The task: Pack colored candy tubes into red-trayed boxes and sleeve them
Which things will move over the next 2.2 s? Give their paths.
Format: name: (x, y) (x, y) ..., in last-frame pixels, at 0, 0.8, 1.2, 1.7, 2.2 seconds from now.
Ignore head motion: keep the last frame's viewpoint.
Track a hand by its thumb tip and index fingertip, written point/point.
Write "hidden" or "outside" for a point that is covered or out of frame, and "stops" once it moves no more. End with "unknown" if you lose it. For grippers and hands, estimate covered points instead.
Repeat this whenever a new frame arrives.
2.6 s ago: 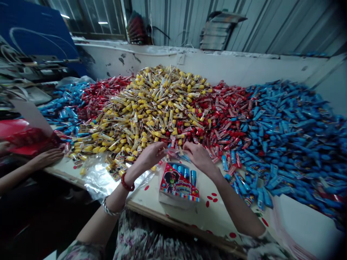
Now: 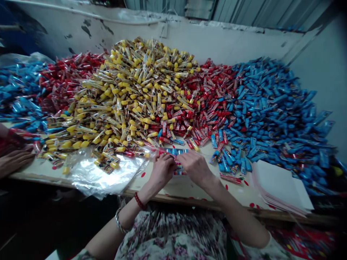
clear plastic sleeve: (172, 154) (173, 161) (174, 162) (174, 161) (182, 164)
left hand: (174, 164)/(176, 169) (154, 166)/(163, 162) (145, 168)/(154, 155) (152, 180)/(158, 171) (179, 166)/(178, 153)
right hand: (181, 158)/(179, 159) (180, 180)/(174, 168) (176, 183)/(175, 169) (176, 182)/(175, 168) (203, 180)/(206, 170)

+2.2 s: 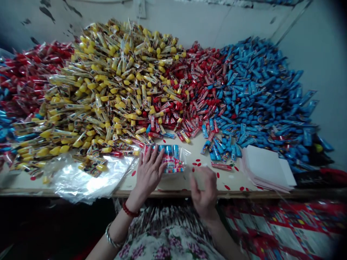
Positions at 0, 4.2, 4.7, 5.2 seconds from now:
left hand: (166, 161)/(165, 148) (68, 236)/(59, 227) outside outside
right hand: (190, 174)/(192, 164) (229, 233)/(227, 222) (187, 197)/(180, 194) (160, 220)/(147, 226)

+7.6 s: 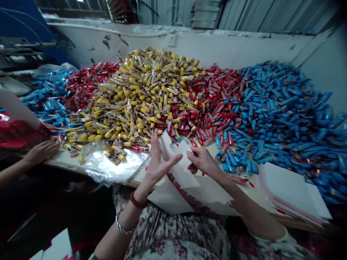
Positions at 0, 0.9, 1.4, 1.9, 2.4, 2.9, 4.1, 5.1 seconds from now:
folding carton, red outside and white inside: (182, 184) hidden (179, 196) (180, 188) (175, 182) (171, 187) (170, 187) (179, 185)
right hand: (184, 153)/(189, 160) (152, 167)/(153, 142) (215, 199)/(215, 195) (201, 171)/(202, 176) (200, 175)/(202, 170) (183, 210)/(186, 182) (185, 213)/(179, 204) (173, 213)/(173, 189)

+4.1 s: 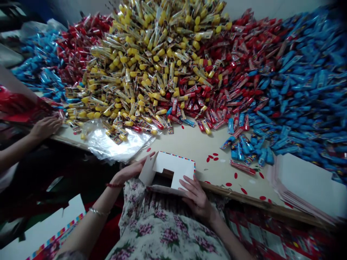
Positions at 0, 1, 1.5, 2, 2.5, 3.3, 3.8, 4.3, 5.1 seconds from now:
folding carton, red outside and white inside: (168, 176) (176, 176) (176, 180) (178, 181) (176, 183) (179, 180) (203, 134) (174, 134) (176, 131)
red card tray insert with white back: (312, 186) (312, 186) (312, 186) (312, 186) (312, 186) (312, 186) (312, 186) (312, 184) (322, 169)
right hand: (184, 198)/(178, 190) (172, 196)/(173, 174) (175, 205)/(168, 183) (177, 206)/(171, 180) (177, 209)/(168, 184) (198, 207)/(194, 194) (288, 172)/(299, 172) (285, 168)/(283, 175) outside

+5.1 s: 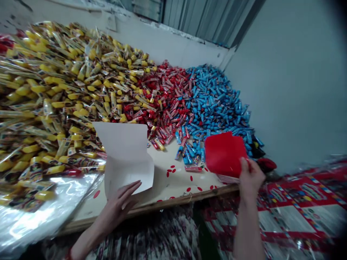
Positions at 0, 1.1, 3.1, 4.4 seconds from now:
folding carton, red outside and white inside: (126, 160) (128, 167) (140, 166) (140, 167)
red card tray insert with white back: (226, 153) (128, 179) (136, 188) (136, 188)
left hand: (135, 199)/(140, 182) (117, 185)/(100, 175) (146, 178)/(146, 168) (145, 179)/(145, 170)
right hand: (239, 159)/(238, 158) (144, 164)/(143, 157) (154, 171)/(152, 169) (147, 185)/(145, 177)

